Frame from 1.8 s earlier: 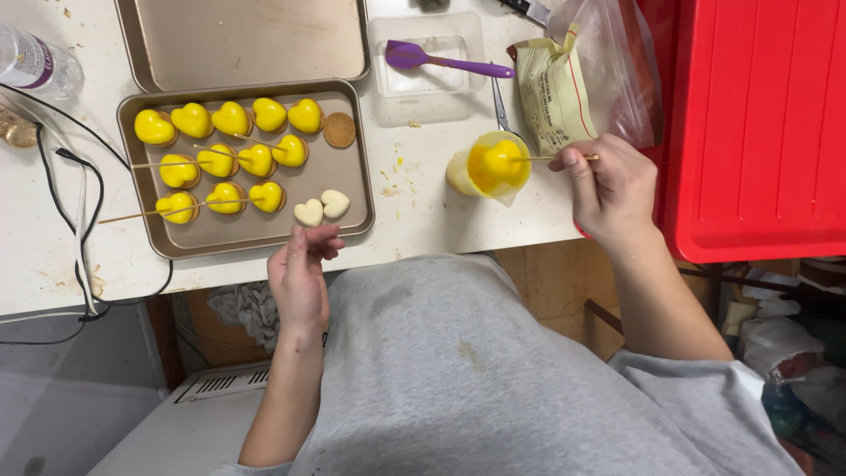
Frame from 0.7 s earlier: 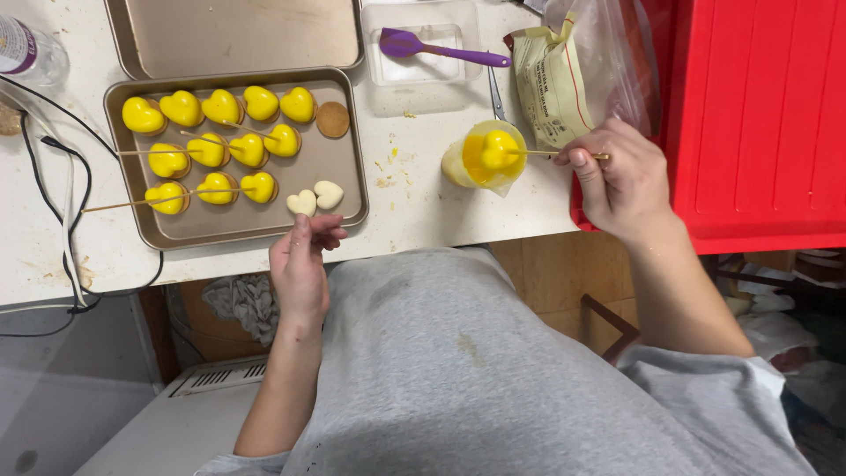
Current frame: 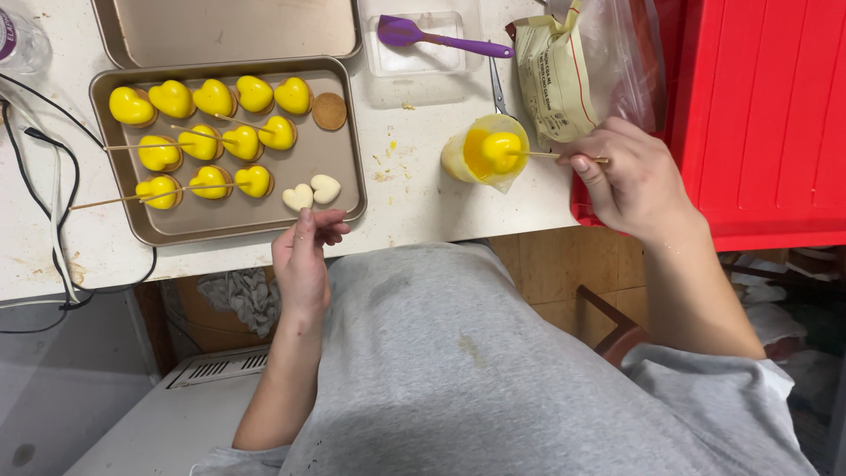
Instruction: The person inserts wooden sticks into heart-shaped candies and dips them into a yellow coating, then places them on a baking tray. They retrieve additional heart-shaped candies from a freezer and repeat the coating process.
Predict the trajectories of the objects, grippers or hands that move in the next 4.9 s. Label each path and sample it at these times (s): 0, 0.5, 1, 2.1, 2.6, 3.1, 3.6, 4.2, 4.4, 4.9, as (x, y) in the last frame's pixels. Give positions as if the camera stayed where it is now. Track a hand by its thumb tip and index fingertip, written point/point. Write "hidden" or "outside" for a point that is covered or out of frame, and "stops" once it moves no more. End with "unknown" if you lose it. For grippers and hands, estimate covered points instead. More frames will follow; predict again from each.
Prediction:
yellow heart candy on a wooden stick: (501, 152) (511, 147) (514, 154) (529, 162) (527, 168) (522, 161) (527, 167) stops
left hand: (302, 212)/(339, 215) (308, 209)/(344, 214) (307, 211)/(343, 214) (320, 206)/(346, 203) (348, 188)/(359, 175) (370, 192)/(379, 179) (373, 205)/(381, 192) (376, 214)/(382, 201) stops
right hand: (569, 157)/(574, 160) (578, 132)/(581, 147) (556, 142)/(567, 147) (629, 142)/(622, 159) (617, 140)/(604, 152) (616, 124)/(600, 140) (630, 134)/(614, 153) (582, 132)/(585, 147) (556, 158)/(573, 163) (545, 164)/(565, 162)

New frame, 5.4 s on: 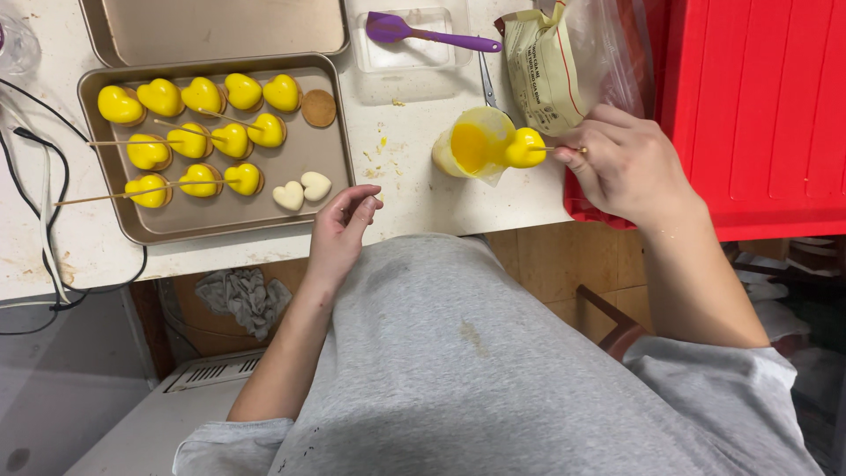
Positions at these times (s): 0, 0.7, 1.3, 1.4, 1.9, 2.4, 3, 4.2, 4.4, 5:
yellow heart candy on a wooden stick: (525, 148) (572, 145) (499, 138) (503, 140) (491, 149) (483, 130) (479, 123) (533, 126) (530, 131) (518, 134)
right hand: (556, 151)/(579, 154) (648, 128)/(660, 143) (663, 80)/(635, 105) (678, 80)/(647, 104) (595, 121)/(585, 137) (551, 133)/(553, 148) (546, 117)/(547, 135) (730, 98)/(686, 120) (718, 103)/(679, 122) (617, 128)/(608, 134)

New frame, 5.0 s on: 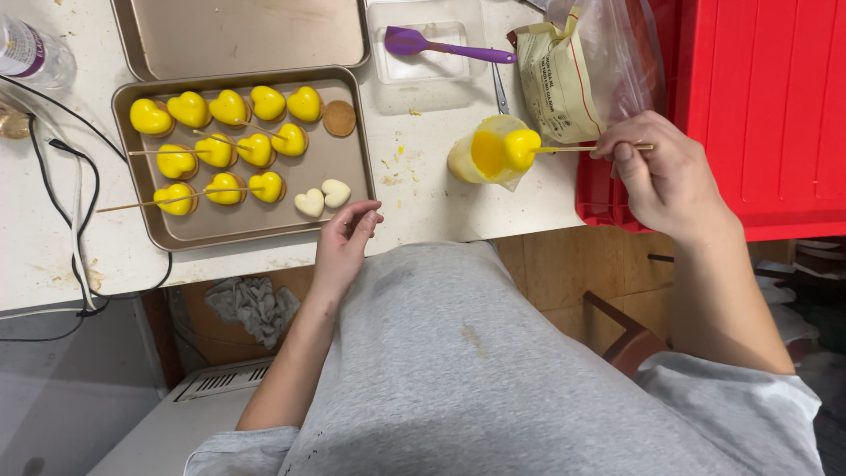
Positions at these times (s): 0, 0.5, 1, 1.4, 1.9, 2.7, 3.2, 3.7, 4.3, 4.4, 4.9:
yellow heart candy on a wooden stick: (521, 148) (525, 148) (531, 147) (532, 147) (544, 160) (529, 141) (522, 145) (522, 150) (526, 147) stops
left hand: (373, 216)/(379, 206) (375, 217)/(381, 207) (376, 216)/(382, 207) (377, 217)/(382, 208) (377, 218)/(383, 209) (377, 213)/(384, 204) (375, 218)/(381, 208) (378, 219)/(384, 209) (459, 218)/(461, 184) (480, 213)/(484, 173) (503, 210)/(513, 160)
right hand: (616, 143)/(608, 148) (609, 148)/(604, 154) (619, 144)/(612, 151) (625, 136)/(614, 144) (628, 142)/(620, 152) (692, 68)/(656, 99) (639, 70)/(615, 103) (658, 46)/(627, 92) (689, 26)/(650, 82) (689, 27)/(648, 88) (687, 30)/(644, 92)

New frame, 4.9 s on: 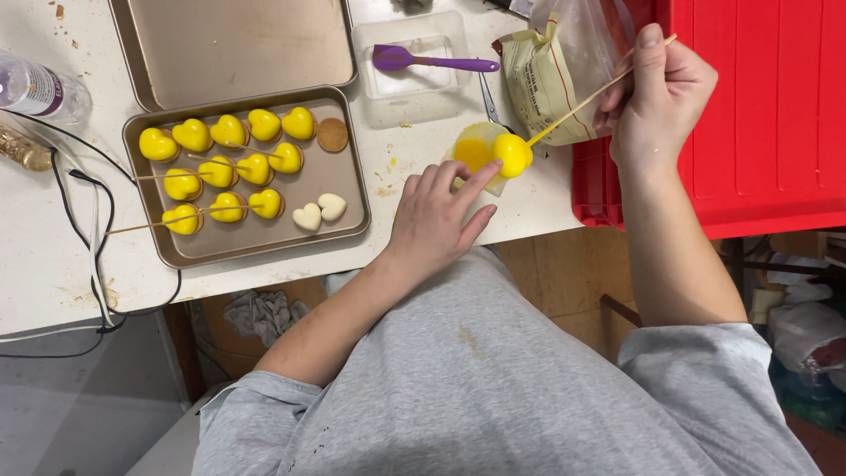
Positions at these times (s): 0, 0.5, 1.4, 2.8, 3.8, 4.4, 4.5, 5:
yellow heart candy on a wooden stick: (513, 155) (512, 154) (483, 159) (491, 145) (500, 164) (533, 160) (540, 156) (503, 152)
left hand: (490, 214)/(495, 165) (491, 210)/(493, 163) (417, 218)/(407, 184) (402, 228)/(392, 199) stops
right hand: (655, 27)/(621, 90) (656, 28)/(622, 84) (539, 144)/(534, 161) (639, 48)/(611, 91) (571, 143)/(571, 155) (594, 131)/(599, 150) (608, 126)/(614, 149) (616, 133)/(600, 144)

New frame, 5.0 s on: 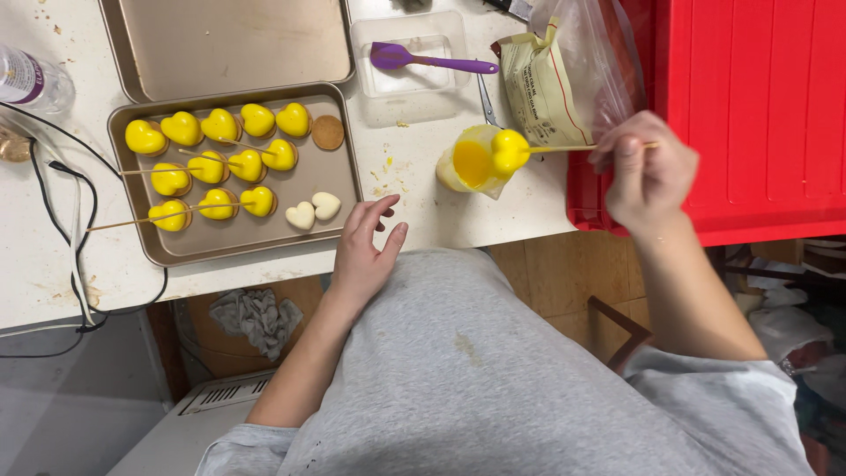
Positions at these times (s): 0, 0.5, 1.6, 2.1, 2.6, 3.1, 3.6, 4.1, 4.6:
yellow heart candy on a wooden stick: (510, 151) (517, 153) (517, 154) (506, 150) (471, 163) (469, 165) (466, 164) (450, 170) (420, 177)
right hand: (626, 134)/(608, 146) (590, 139)/(588, 156) (706, 104)/(672, 135) (656, 122)/(633, 138) (549, 147)/(545, 159) (538, 148)/(537, 161) (532, 146)/(530, 159) (509, 151)/(512, 163) (508, 141)/(503, 161)

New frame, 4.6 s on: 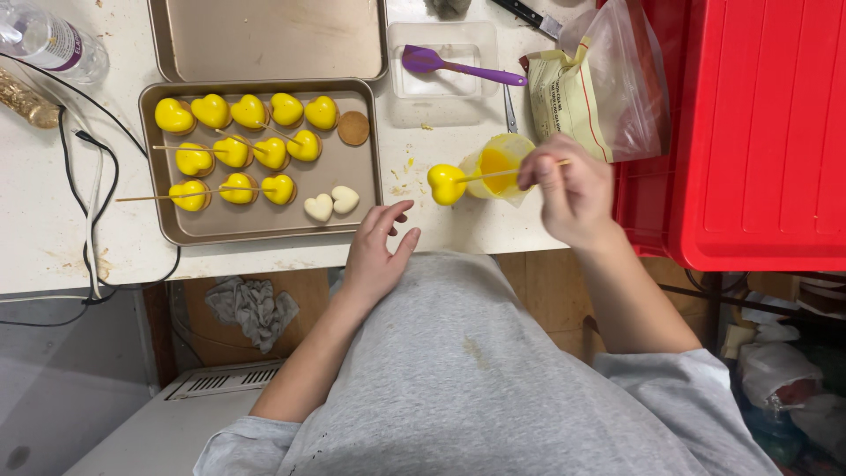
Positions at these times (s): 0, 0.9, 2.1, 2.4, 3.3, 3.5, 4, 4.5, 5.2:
yellow heart candy on a wooden stick: (447, 184) (578, 162) (536, 170) (551, 171) (477, 170) (370, 151) (327, 118) stops
left hand: (418, 233)/(411, 204) (417, 232)/(409, 201) (419, 227)/(412, 198) (419, 228)/(413, 199) (352, 225)/(345, 199) (250, 215)/(238, 195) (151, 192)/(134, 166) (141, 176)/(126, 150) (147, 172)/(134, 147)
right hand: (539, 157)/(530, 176) (717, 141)/(697, 153) (589, 155)/(589, 172) (599, 157)/(607, 173) (623, 143)/(597, 167) (465, 131)/(458, 149) (360, 106)/(360, 116) (359, 105)/(361, 112) (352, 106)/(354, 113)

